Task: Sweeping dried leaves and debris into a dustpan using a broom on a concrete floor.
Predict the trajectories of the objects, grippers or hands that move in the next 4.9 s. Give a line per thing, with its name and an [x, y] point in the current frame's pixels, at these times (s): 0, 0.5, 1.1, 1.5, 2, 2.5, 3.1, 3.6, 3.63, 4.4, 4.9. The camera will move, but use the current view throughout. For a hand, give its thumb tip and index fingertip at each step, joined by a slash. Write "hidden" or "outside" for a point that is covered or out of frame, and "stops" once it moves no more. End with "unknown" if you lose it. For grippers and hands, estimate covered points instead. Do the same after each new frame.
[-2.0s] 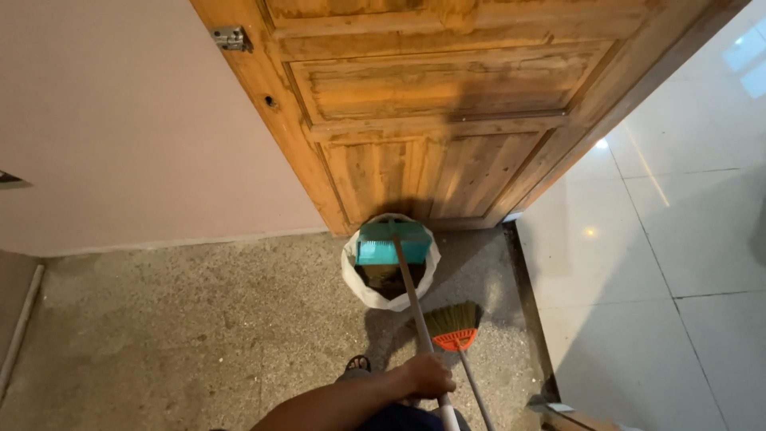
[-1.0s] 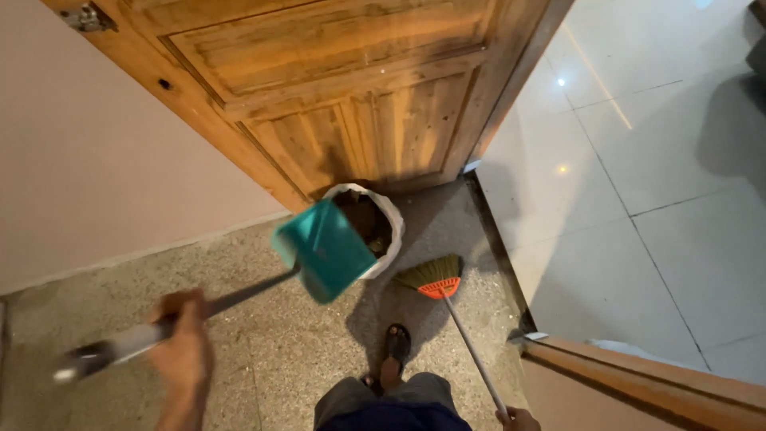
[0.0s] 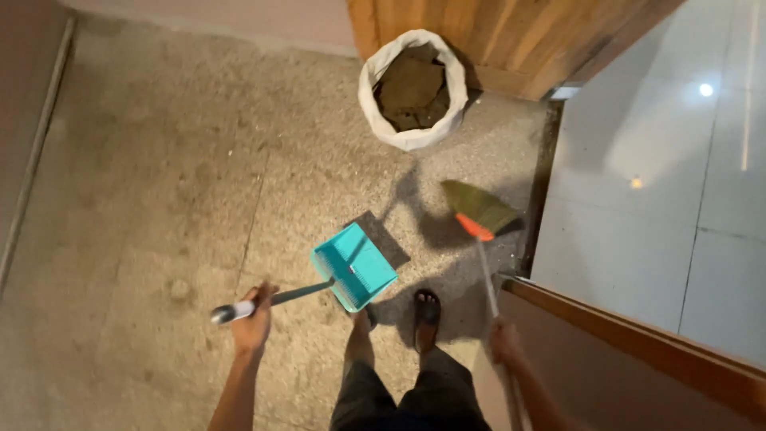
teal long-handled dustpan: [354, 268] [334, 330] [319, 354] [317, 374] [330, 391] outside outside outside outside outside outside
broom with orange head: [475, 227] [482, 244] [351, 341] [440, 378] [397, 425] [370, 422] outside outside outside outside outside
left hand: [266, 284]/[275, 288] [273, 363]/[280, 375] [274, 388]/[272, 384] [249, 411]/[256, 401] [261, 423]/[267, 410] outside outside outside outside outside outside
right hand: [496, 329]/[493, 331] [509, 372]/[503, 376] outside outside outside outside outside outside outside outside outside

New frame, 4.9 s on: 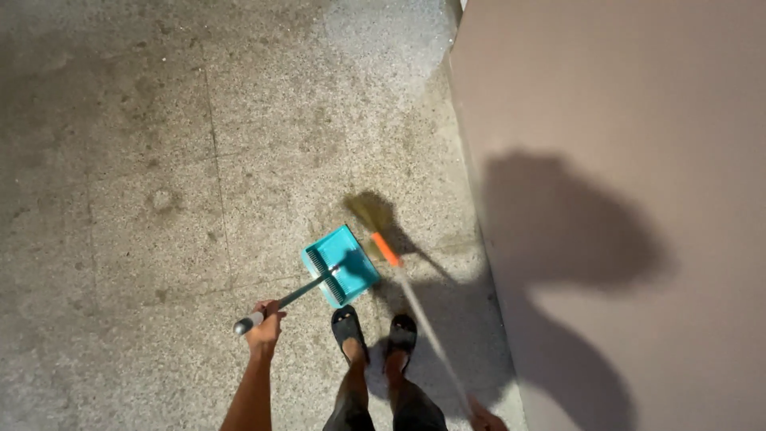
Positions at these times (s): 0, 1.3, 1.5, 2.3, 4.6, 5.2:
teal long-handled dustpan: [340, 266] [299, 330] [301, 336] [301, 349] outside outside
broom with orange head: [387, 250] [325, 323] [319, 328] [329, 347] outside outside
left hand: [262, 304]/[276, 312] [236, 374]/[251, 374] [234, 374]/[246, 369] [231, 373]/[226, 374] outside outside
right hand: [471, 406]/[467, 391] outside/[377, 430] outside outside outside outside

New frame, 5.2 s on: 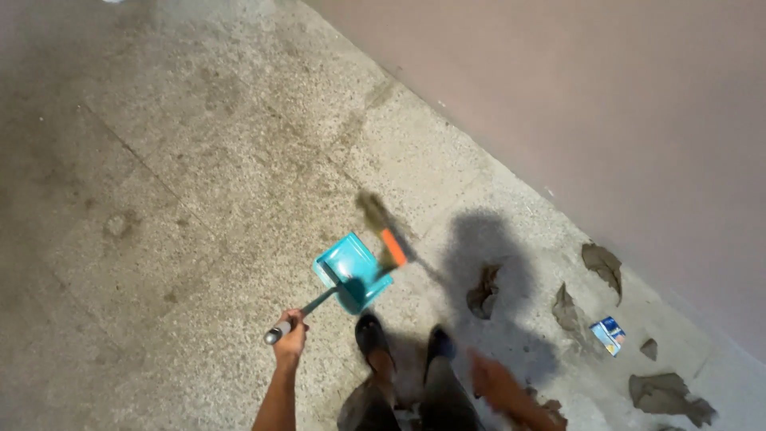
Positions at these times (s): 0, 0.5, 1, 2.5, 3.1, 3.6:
teal long-handled dustpan: [352, 273] [357, 279] [374, 304] [364, 319] [320, 375] outside
broom with orange head: [394, 248] [451, 237] [411, 245] [472, 224] [352, 313] [335, 365]
left hand: [289, 313]/[289, 312] [298, 341]/[306, 342] [307, 370]/[315, 366] [314, 397]/[317, 392] outside outside
right hand: [471, 365]/[470, 364] [493, 333]/[491, 324] [511, 352]/[500, 336] [524, 318]/[523, 308] [489, 362]/[481, 347] [429, 414]/[431, 404]

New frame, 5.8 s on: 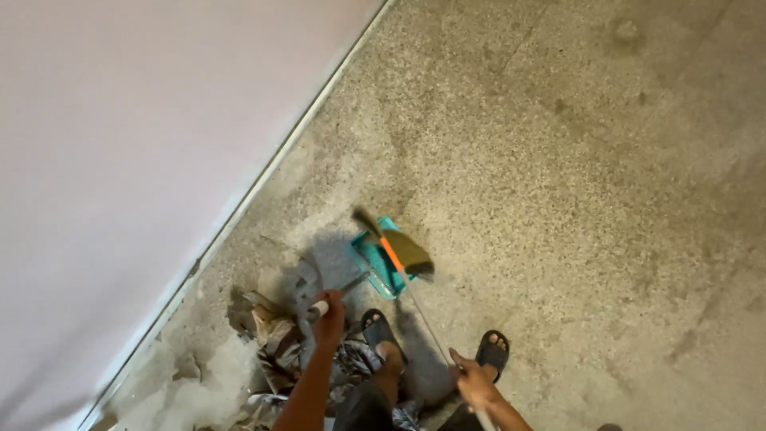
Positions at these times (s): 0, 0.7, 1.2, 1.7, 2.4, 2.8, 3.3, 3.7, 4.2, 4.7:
teal long-handled dustpan: [381, 260] [315, 253] [309, 259] [292, 286] [245, 324] [257, 326] [254, 327] [232, 333] [244, 335] [270, 317]
broom with orange head: [391, 254] [399, 155] [327, 230] [331, 234] [233, 244] [273, 273] [236, 257] [339, 271] [264, 279] [415, 274]
left hand: [333, 297]/[335, 301] [251, 312]/[258, 312] [245, 327]/[253, 328] [230, 367]/[239, 364] [194, 406]/[207, 401] [200, 409]/[212, 407] [183, 427]/[193, 425] outside [165, 426]/[179, 427] [185, 399]/[196, 403]
right hand: [454, 369]/[453, 353] [438, 253]/[437, 233] [433, 312]/[424, 295] [381, 316]/[390, 308] [331, 341]/[319, 312] [342, 332]/[334, 312] [340, 339]/[326, 317] [402, 342]/[396, 325] [358, 353]/[340, 332] [515, 408]/[501, 374]

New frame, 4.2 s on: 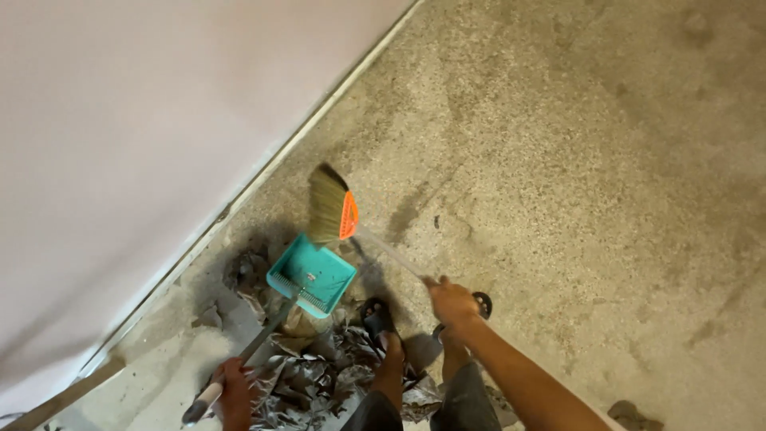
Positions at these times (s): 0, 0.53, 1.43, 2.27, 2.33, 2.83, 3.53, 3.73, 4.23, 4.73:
teal long-handled dustpan: [311, 275] [333, 262] [402, 246] [483, 223] [486, 222] [474, 221] [443, 224] [423, 213] [384, 209] [362, 214]
broom with orange head: [348, 215] [515, 224] [620, 241] [566, 234] [553, 231] [623, 255] [429, 219] [478, 212] [403, 220] [502, 248]
left hand: [235, 358]/[244, 361] [249, 334]/[259, 339] [325, 288]/[328, 295] [403, 231]/[407, 237] [405, 229]/[408, 235] [396, 224]/[400, 231] [376, 218]/[379, 226] [339, 214]/[346, 219] [298, 208]/[306, 214] [275, 226]/[282, 232]
right hand: [449, 299]/[425, 278] [630, 358]/[609, 327] [731, 381]/[710, 359] [570, 342]/[566, 331] [562, 346]/[558, 332] [637, 427]/[623, 415] [429, 364]/[429, 349] [473, 391]/[473, 368] [397, 350]/[402, 328] [489, 401]/[492, 385]

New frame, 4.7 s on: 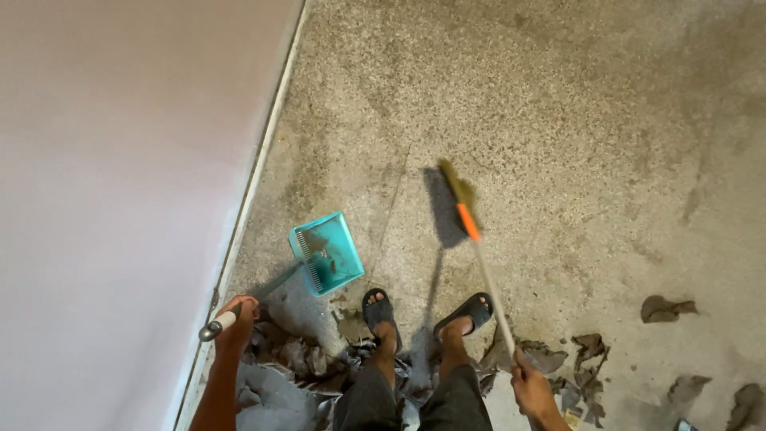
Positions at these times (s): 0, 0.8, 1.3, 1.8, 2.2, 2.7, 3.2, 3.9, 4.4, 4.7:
teal long-handled dustpan: [326, 254] [321, 257] [295, 260] [292, 261] [286, 263] [273, 266] [289, 264] [434, 305] [520, 281] [557, 267]
broom with orange head: [468, 221] [360, 223] [367, 199] [326, 222] [388, 144] [290, 248] [278, 129] [354, 269] [328, 258] [392, 266]
left hand: [250, 304]/[259, 307] [240, 303]/[248, 305] [226, 324]/[232, 323] [223, 331]/[231, 330] [218, 333]/[228, 333] [220, 323]/[228, 325] [281, 386]/[278, 377] [547, 359]/[546, 349] [669, 264]/[666, 261] [702, 213]/[694, 215]
right hand: [516, 367]/[514, 350] [454, 364]/[439, 354] [419, 284]/[418, 281] [441, 342]/[430, 333] [423, 240]/[422, 226] [420, 304]/[413, 295] [402, 156]/[390, 147] [420, 202]/[413, 201] [390, 140]/[389, 133] [422, 188]/[423, 187]

